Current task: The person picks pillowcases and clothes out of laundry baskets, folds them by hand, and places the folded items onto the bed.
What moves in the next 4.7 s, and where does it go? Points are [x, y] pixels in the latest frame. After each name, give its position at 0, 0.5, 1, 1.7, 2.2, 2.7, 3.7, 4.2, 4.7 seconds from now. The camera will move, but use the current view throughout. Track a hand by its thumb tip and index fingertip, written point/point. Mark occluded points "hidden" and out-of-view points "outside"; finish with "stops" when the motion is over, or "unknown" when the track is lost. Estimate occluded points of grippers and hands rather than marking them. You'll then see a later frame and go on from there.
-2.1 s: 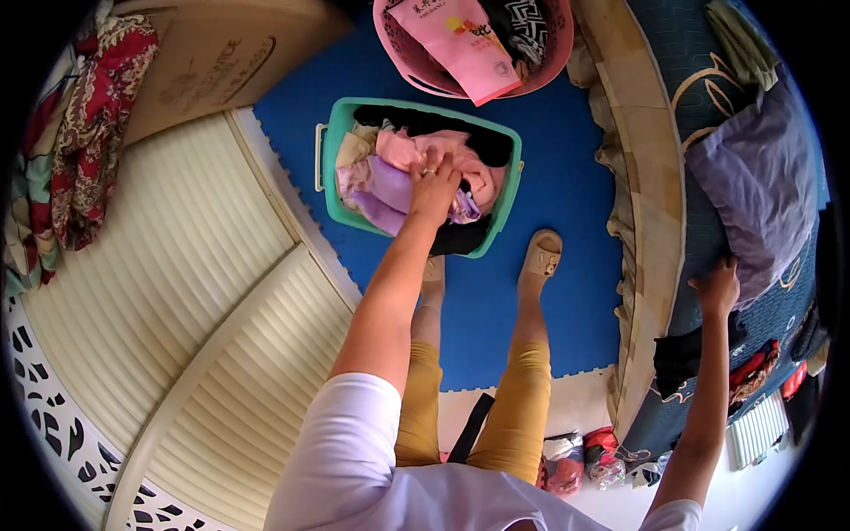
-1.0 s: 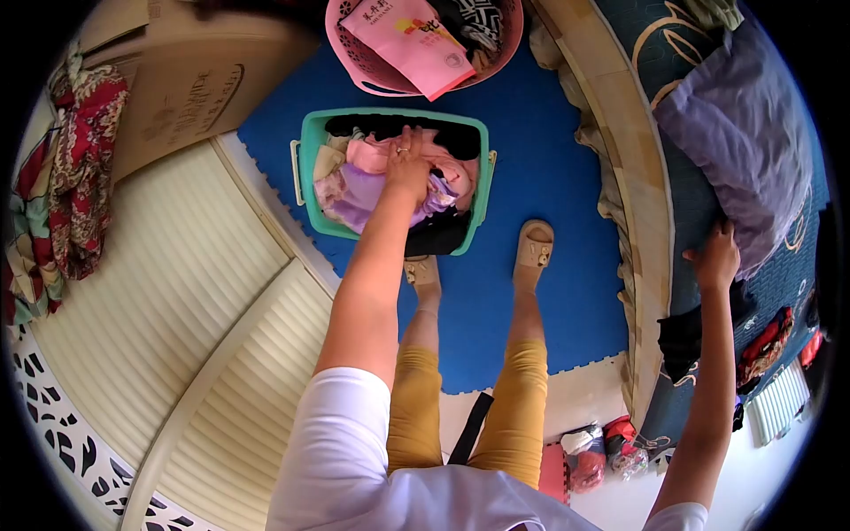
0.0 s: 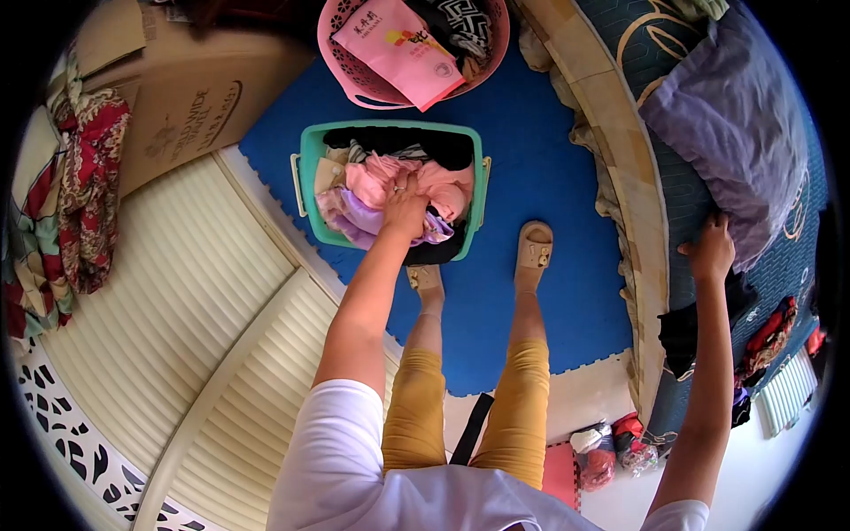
black shorts with white logo: [438, 250] [438, 250] [438, 250] [438, 250] [438, 250] [438, 250] [415, 265] [315, 389] outside
lilac satin garment: [361, 216] [361, 216] [361, 216] [369, 219] [374, 203] [374, 193] [362, 185] stops
pink garment: [413, 182] [411, 186] [412, 195] [455, 183] stops
left hand: [417, 215]/[425, 202] [415, 221]/[421, 205] [416, 231]/[421, 214] [422, 243]/[411, 207] [373, 206]/[358, 189] [440, 214]/[400, 191] [384, 273]/[383, 259] [272, 380]/[285, 353] [259, 467]/[279, 442]
right hand: [690, 250]/[713, 217] [690, 249]/[712, 219] [690, 251]/[712, 220] [692, 248]/[713, 219] [693, 248]/[714, 215] [693, 247]/[713, 216] [692, 246]/[713, 213] [672, 269]/[703, 234] [427, 521]/[423, 453]

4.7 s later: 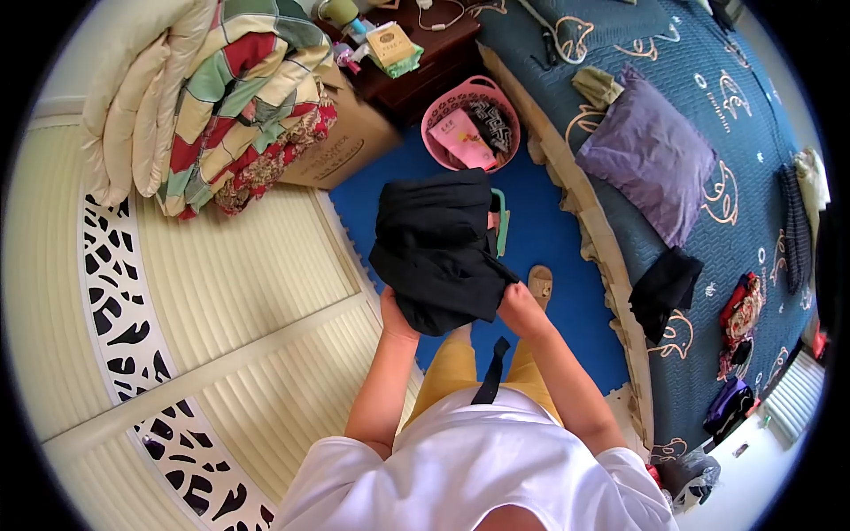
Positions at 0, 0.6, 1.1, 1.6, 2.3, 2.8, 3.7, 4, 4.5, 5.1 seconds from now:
black shorts with white logo: [438, 250] [298, 401] [188, 463] [153, 389] [134, 435] [185, 454] [174, 504] outside [197, 498] [211, 451]
left hand: [392, 272]/[412, 257] [345, 282]/[352, 263] [262, 287]/[244, 230] [150, 243]/[144, 211] [302, 338]/[244, 301] [130, 305]/[129, 287] [120, 253]/[114, 242] [147, 260]/[136, 248] [212, 319]/[183, 314] [206, 286]/[184, 278]
right hand: [490, 294]/[486, 268] [462, 256]/[442, 238] [245, 287]/[212, 271] [378, 181]/[350, 152] [254, 258]/[263, 238] [409, 153]/[393, 64] [232, 488]/[191, 452] outside [444, 260]/[485, 209] [515, 120]/[581, 79]

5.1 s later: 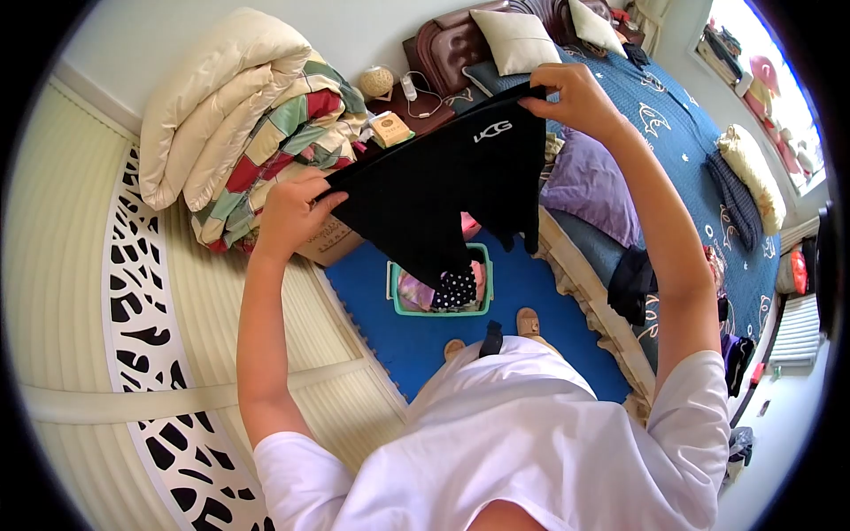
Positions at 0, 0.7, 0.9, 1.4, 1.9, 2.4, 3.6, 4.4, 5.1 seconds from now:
black shorts with white logo: [445, 179] [440, 165] [451, 187] [459, 209] [444, 227] [455, 280] [521, 238] [582, 262] [589, 272]
left hand: [346, 202]/[322, 197] [376, 140]/[376, 155] [422, 126]/[423, 147] [461, 162]/[462, 95] [461, 177]/[452, 147] [426, 192]/[420, 178] [496, 227]/[497, 224] [566, 292]/[583, 253] [591, 261]/[583, 251]
right hand: [527, 102]/[539, 91] [461, 111]/[475, 95] [422, 154]/[439, 121] [465, 167]/[468, 133] [482, 249]/[467, 210] [505, 280]/[483, 278] [565, 207]/[556, 206] [600, 257]/[585, 242] [612, 268]/[598, 270]

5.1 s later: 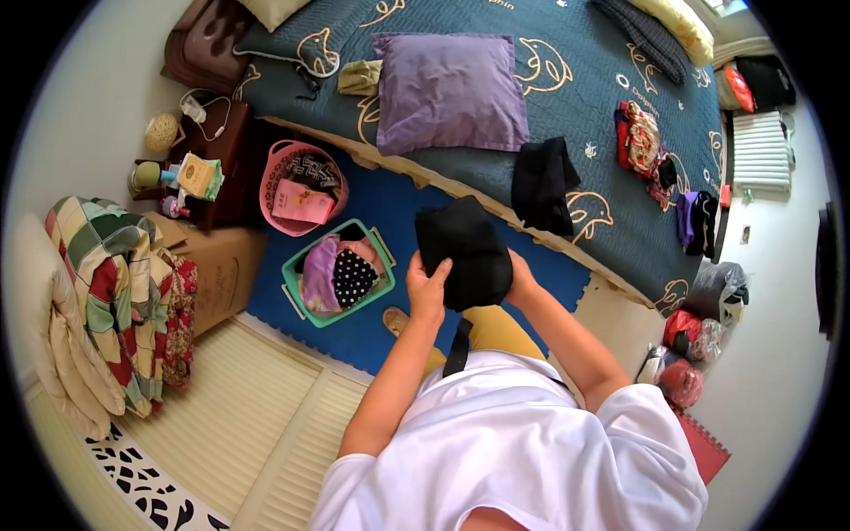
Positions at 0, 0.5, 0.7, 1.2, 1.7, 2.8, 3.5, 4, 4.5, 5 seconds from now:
black shorts with white logo: [464, 252] [484, 233] [534, 181] [543, 163] stops
beige garment: hidden hidden hidden hidden [298, 293] [309, 295] [247, 337] [278, 343] [269, 372] [260, 370]
left hand: [452, 259]/[439, 242] [463, 247]/[459, 237] [442, 272]/[442, 264] [408, 333]/[407, 330] [366, 307]/[344, 302] [318, 303]/[320, 303] [242, 374]/[240, 363] [241, 362]/[242, 340] [264, 376]/[229, 341] [257, 349]/[233, 345]
right hand: [490, 241]/[474, 246] [499, 241]/[497, 227] [544, 191]/[547, 181] [492, 178]/[484, 156] [428, 154]/[392, 120] unknown

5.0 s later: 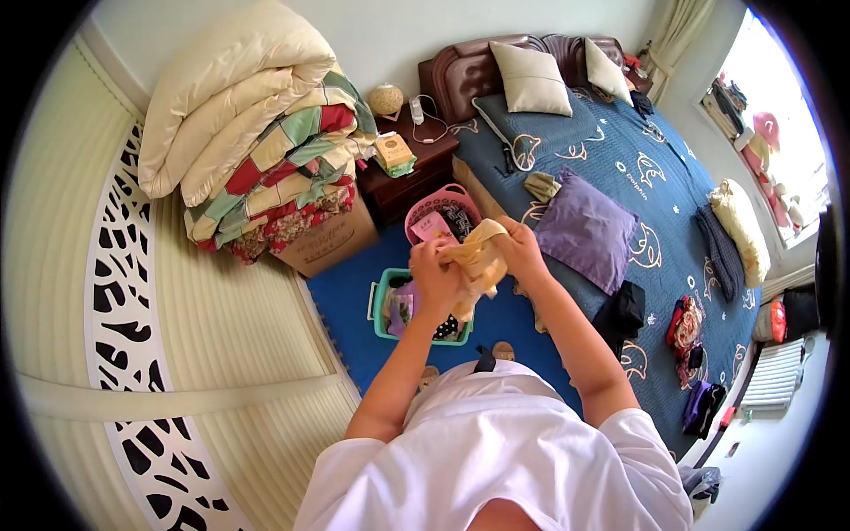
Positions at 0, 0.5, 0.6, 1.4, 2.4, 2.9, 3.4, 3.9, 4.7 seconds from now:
beige garment: [475, 263] [472, 294] [475, 294] [474, 300] [489, 299] [523, 333] [580, 441] [651, 522] [697, 518]
left hand: [454, 261]/[444, 242] [463, 278]/[442, 250] [457, 286]/[438, 259] [464, 271]/[487, 264] [477, 284]/[484, 266] [519, 325]/[530, 316] [587, 412]/[590, 417] [670, 503]/[662, 511] [693, 522]/[689, 520]
right hand: [488, 234]/[482, 236] [479, 241]/[466, 247] [485, 241]/[471, 246] [477, 279]/[470, 250] [515, 271]/[507, 263] [540, 329]/[540, 316] [588, 450]/[587, 433] [656, 509]/[657, 500] [690, 526]/[691, 521]

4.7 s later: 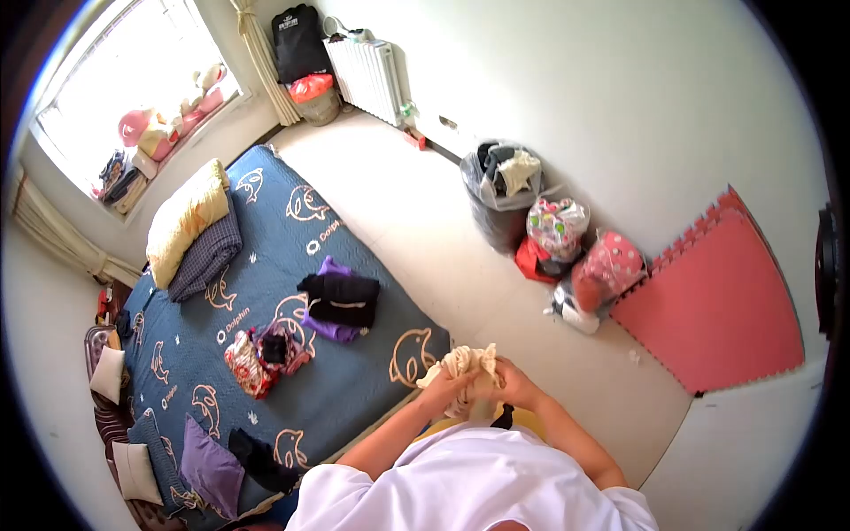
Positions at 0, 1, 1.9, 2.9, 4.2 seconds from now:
beige garment: [465, 372] [399, 145] [358, 70] [311, 71] [312, 69]
left hand: [477, 371]/[479, 363] [374, 168]/[373, 167] [364, 70]/[363, 76] [308, 76]/[308, 77] [305, 63]/[306, 69]
right hand: [481, 384]/[479, 367] [416, 111]/[413, 114] [360, 73]/[348, 64] [308, 65]/[310, 70] [306, 70]/[302, 77]

